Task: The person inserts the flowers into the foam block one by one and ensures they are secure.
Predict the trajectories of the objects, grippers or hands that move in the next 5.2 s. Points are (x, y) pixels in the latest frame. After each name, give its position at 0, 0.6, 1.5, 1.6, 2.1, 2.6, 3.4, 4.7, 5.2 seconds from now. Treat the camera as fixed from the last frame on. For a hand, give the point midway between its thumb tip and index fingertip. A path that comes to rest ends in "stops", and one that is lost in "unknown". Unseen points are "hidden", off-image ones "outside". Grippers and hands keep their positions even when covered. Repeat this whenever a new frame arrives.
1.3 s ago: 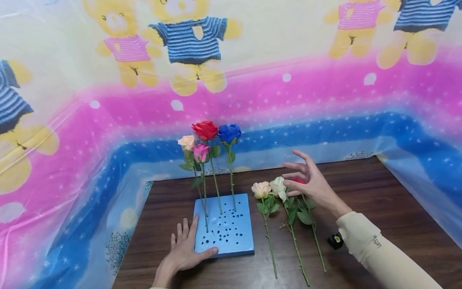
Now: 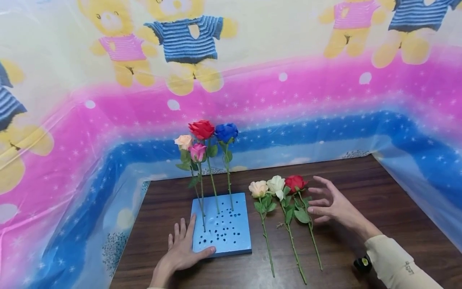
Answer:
red rose: (303, 205) (303, 205) (305, 205) (305, 205) (305, 201) (310, 192) (314, 174) (270, 157) (240, 164)
right hand: (303, 190) (298, 203) (297, 204) (297, 204) (299, 201) (299, 196) (304, 181) (262, 163) (236, 171)

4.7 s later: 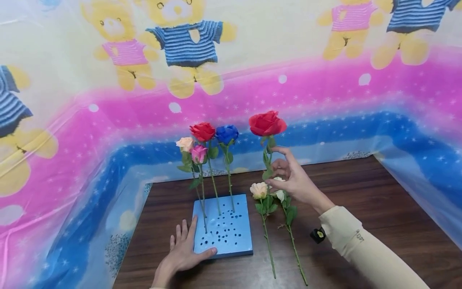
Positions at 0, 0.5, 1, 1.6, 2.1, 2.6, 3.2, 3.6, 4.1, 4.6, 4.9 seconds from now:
red rose: (269, 157) (240, 165) (226, 174) (218, 182) stops
right hand: (262, 164) (236, 172) (222, 181) (216, 186) (214, 189) (214, 192) (216, 191) (221, 190) (241, 180) (266, 169) (279, 161)

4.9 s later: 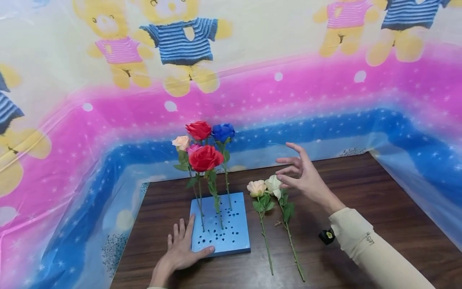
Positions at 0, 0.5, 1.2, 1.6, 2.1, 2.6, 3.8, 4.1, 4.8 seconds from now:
white rose: (283, 214) (283, 214) (283, 214) (283, 214) (283, 214) (283, 212) (282, 209) (288, 206) (297, 182)
right hand: (275, 159) (287, 153) (285, 180) (283, 196) (280, 209) (276, 215) (278, 214) (282, 210) (289, 189)

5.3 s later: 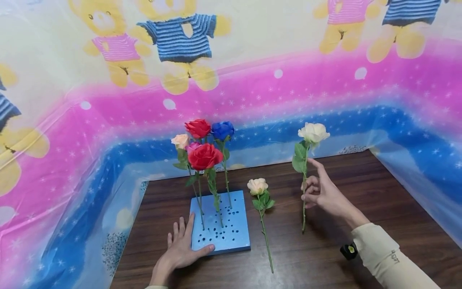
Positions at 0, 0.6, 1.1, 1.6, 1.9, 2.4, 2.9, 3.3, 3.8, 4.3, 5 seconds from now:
white rose: (305, 167) (306, 155) (292, 149) (262, 156) (248, 162) (240, 167) (238, 169) (237, 169) (234, 169) (232, 171) (232, 173)
right hand: (297, 175) (296, 168) (282, 165) (255, 171) (243, 177) (236, 182) (233, 183) (232, 183) (230, 183) (228, 185) (228, 188)

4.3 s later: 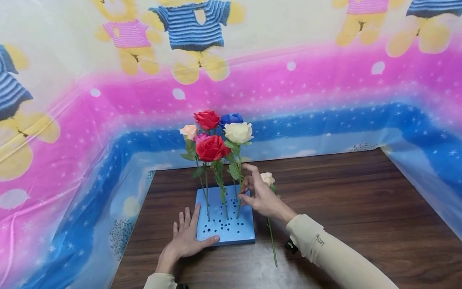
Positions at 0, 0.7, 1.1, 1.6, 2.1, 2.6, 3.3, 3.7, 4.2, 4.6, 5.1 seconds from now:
peach rose: (269, 221) (269, 221) (269, 221) (269, 221) (269, 221) (269, 221) (269, 221) (273, 207) (275, 206) (276, 204) (279, 203)
right hand: (235, 179) (235, 181) (235, 182) (242, 178) (261, 170) (274, 167) (265, 190) (263, 199) (262, 200) (262, 202) (266, 202)

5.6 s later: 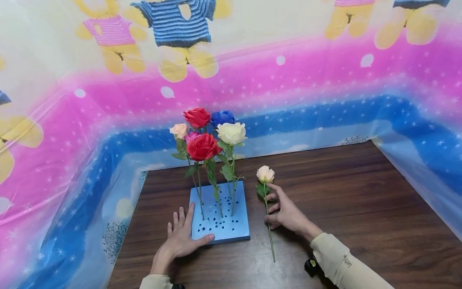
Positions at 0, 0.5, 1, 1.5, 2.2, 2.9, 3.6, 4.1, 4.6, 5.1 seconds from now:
peach rose: (266, 201) (268, 200) (273, 196) (280, 188) (283, 172) (283, 166) (260, 163) (228, 175) (203, 183) (191, 183)
right hand: (260, 198) (260, 196) (264, 191) (269, 181) (273, 166) (272, 160) (252, 159) (222, 172) (202, 180) (192, 181)

